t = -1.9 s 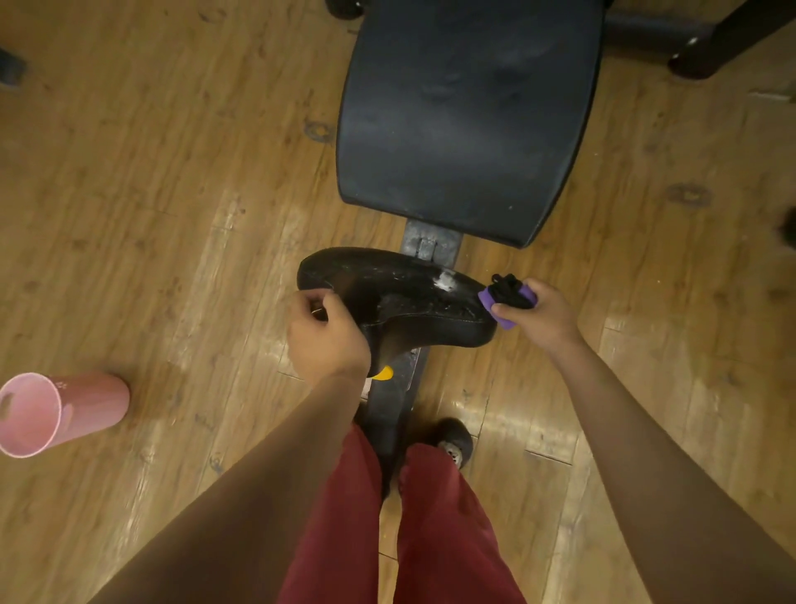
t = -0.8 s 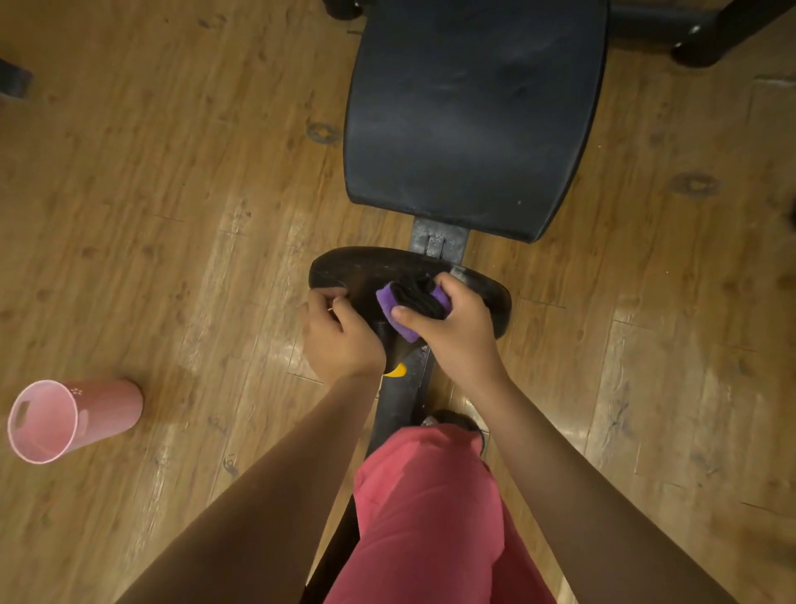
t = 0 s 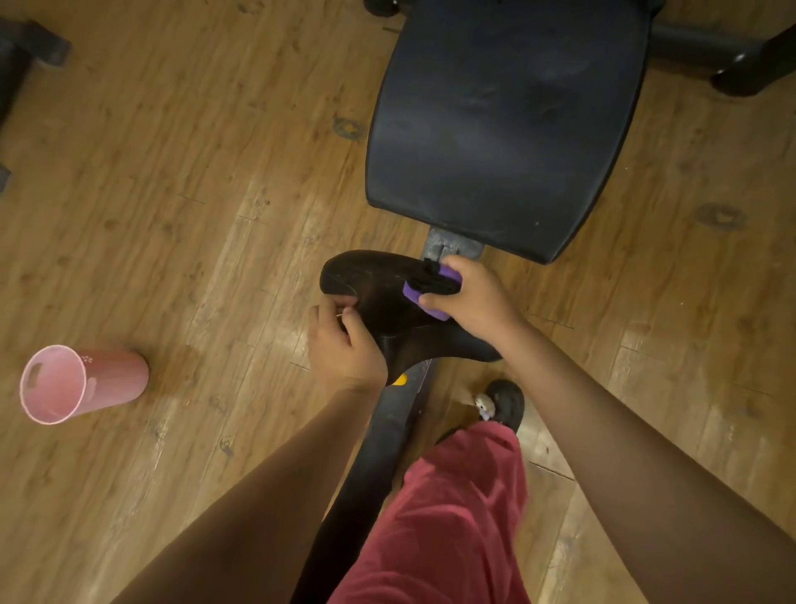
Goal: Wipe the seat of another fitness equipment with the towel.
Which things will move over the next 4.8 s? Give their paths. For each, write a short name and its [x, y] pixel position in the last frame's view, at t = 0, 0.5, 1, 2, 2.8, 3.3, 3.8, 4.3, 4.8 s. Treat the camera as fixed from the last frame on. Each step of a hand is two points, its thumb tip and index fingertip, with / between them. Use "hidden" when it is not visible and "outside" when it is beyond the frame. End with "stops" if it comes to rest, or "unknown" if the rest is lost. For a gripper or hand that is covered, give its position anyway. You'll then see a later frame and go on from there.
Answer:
purple and black cleaning cloth: [432, 290] [409, 270] [397, 261] [357, 256] [356, 261] [373, 262] [378, 262] [398, 264] [416, 258]
left hand: [344, 314]/[358, 304] [343, 313]/[355, 304] [347, 311]/[355, 303] [322, 330]/[336, 331] [326, 325]/[338, 327] [331, 320]/[340, 325] [334, 319]/[341, 321] stops
right hand: [419, 300]/[434, 286] [402, 280]/[409, 266] [385, 259]/[396, 258] [357, 267]/[345, 248] [359, 271]/[351, 261] [376, 275]/[372, 257] [379, 269]/[378, 254] [397, 275]/[396, 259] [414, 271]/[415, 255]

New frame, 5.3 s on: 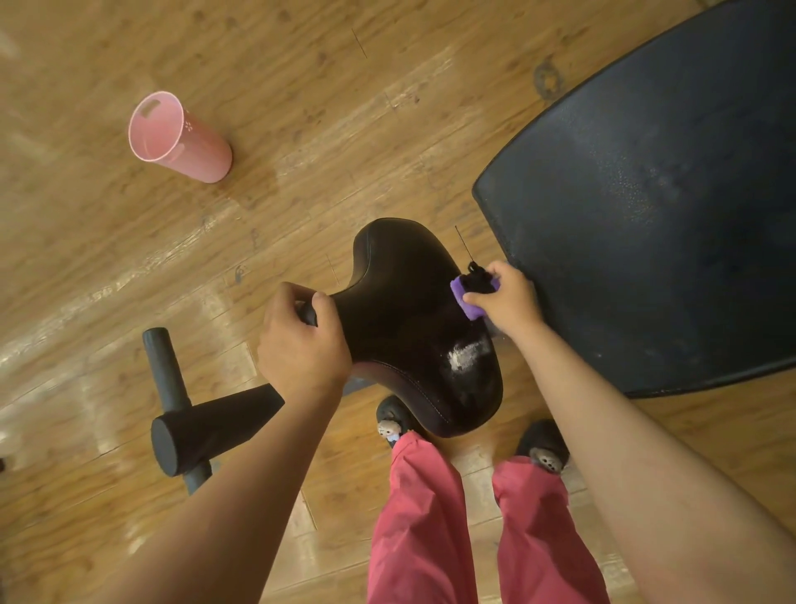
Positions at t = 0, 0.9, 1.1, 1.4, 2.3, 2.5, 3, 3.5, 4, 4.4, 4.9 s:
purple and black cleaning cloth: [473, 290] [470, 304] [494, 317] [486, 329] [493, 334] [467, 346] [480, 350] [512, 382] [490, 385] [474, 377] [461, 378]
right hand: [466, 299]/[476, 284] [460, 312]/[472, 299] [486, 327]/[496, 313] [480, 339]/[494, 329] [482, 341]/[496, 331] [454, 358]/[474, 348] [471, 356]/[486, 347] [500, 385]/[511, 372] [490, 380]/[479, 366] [468, 377]/[472, 358] [447, 381]/[454, 362]

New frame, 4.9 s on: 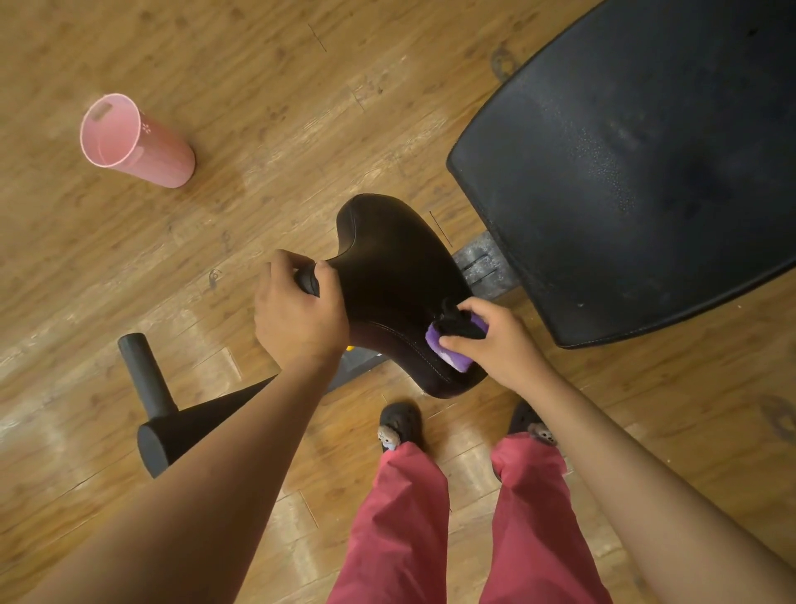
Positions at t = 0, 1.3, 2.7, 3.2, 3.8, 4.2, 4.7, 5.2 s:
purple and black cleaning cloth: [455, 336] [449, 306] [461, 364] [472, 363] [492, 359] [488, 309] [481, 308] [475, 310]
right hand: [442, 340]/[447, 322] [439, 313]/[440, 291] [450, 360]/[459, 355] [462, 365]/[468, 356] [479, 360]/[485, 349] [478, 309]/[487, 304] [471, 311]/[480, 308] [465, 308]/[472, 307]

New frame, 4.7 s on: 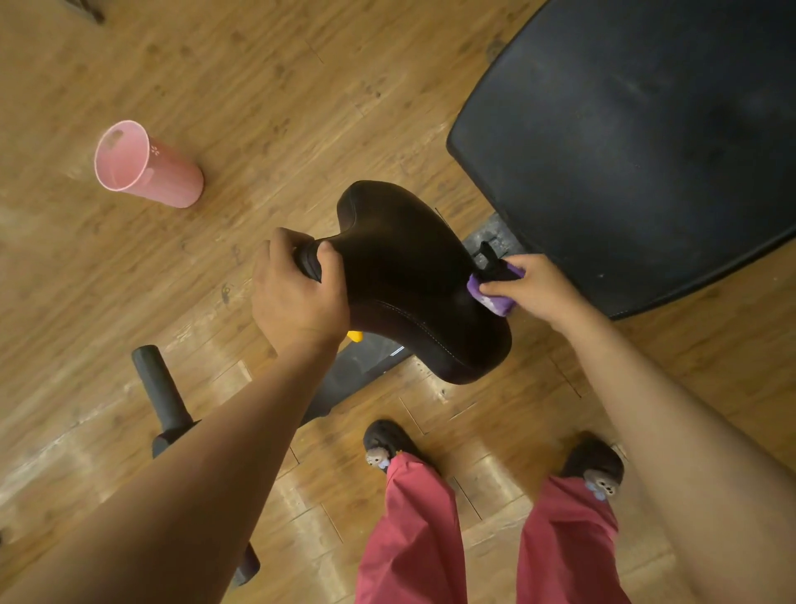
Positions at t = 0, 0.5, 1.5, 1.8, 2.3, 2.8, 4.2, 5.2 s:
purple and black cleaning cloth: [493, 285] [487, 289] [536, 239] [495, 284] [477, 296] [471, 292] [375, 324] outside
left hand: [321, 246]/[314, 249] [321, 245]/[314, 248] [321, 248]/[311, 250] [322, 247]/[313, 249] [324, 247]/[312, 250] [323, 248]/[312, 251] [315, 249]/[317, 253] outside
right hand: [482, 288]/[492, 286] [475, 287]/[483, 287] [523, 243]/[542, 240] [488, 289]/[498, 285] [465, 295]/[474, 295] [455, 294]/[460, 288] [356, 310]/[367, 303] outside

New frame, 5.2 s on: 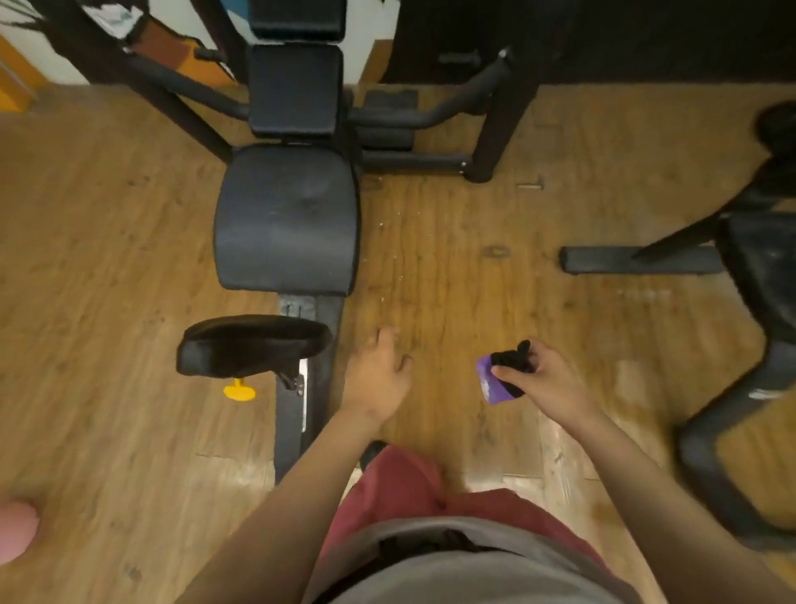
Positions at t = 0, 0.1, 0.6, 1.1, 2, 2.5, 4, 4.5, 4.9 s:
purple and black cleaning cloth: [504, 374] [560, 397] outside outside outside outside outside outside outside
left hand: [407, 355]/[399, 332] [459, 365]/[457, 349] [763, 490]/[751, 484] outside outside/[795, 334] outside outside outside/[773, 290] [790, 294]/[763, 304]
right hand: [493, 371]/[513, 373] [548, 395]/[572, 397] outside outside outside outside outside outside outside

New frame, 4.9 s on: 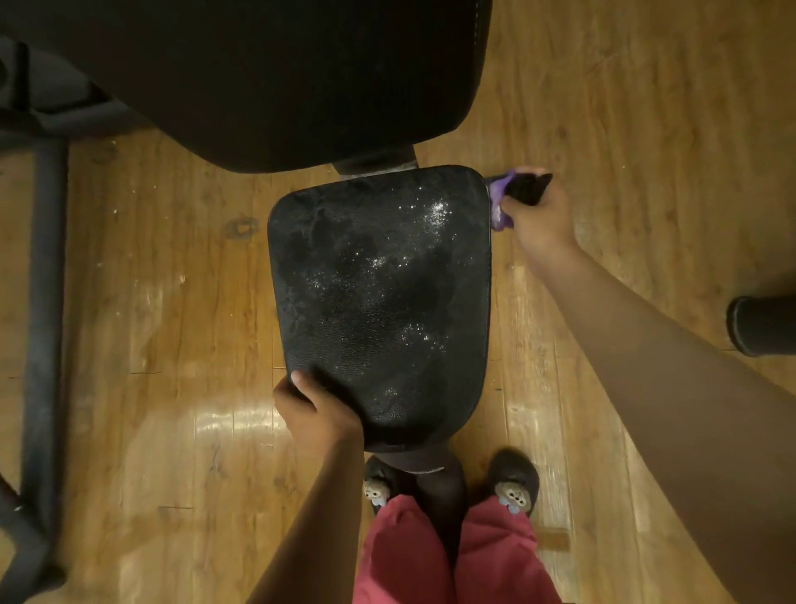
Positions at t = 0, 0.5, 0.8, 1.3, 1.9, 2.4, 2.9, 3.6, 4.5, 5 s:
purple and black cleaning cloth: [514, 197] [516, 230] [500, 170] [516, 238] [515, 292] [516, 286] [514, 280] [516, 356] [465, 451] [427, 466]
left hand: [291, 376]/[296, 377] [300, 371]/[304, 386] [300, 371]/[300, 387] [301, 371]/[299, 383] [305, 368]/[300, 382] [305, 368]/[300, 383] [304, 369]/[300, 382] [297, 390]/[299, 373] [320, 410]/[332, 402] [432, 479]/[442, 472]
right hand: [508, 207]/[510, 179] [502, 238]/[507, 210] [492, 179]/[489, 157] [504, 244]/[506, 218] [502, 308]/[510, 278] [503, 294]/[502, 270] [505, 289]/[502, 263] [501, 358]/[506, 334] [450, 445]/[462, 438] [430, 459]/[442, 458]

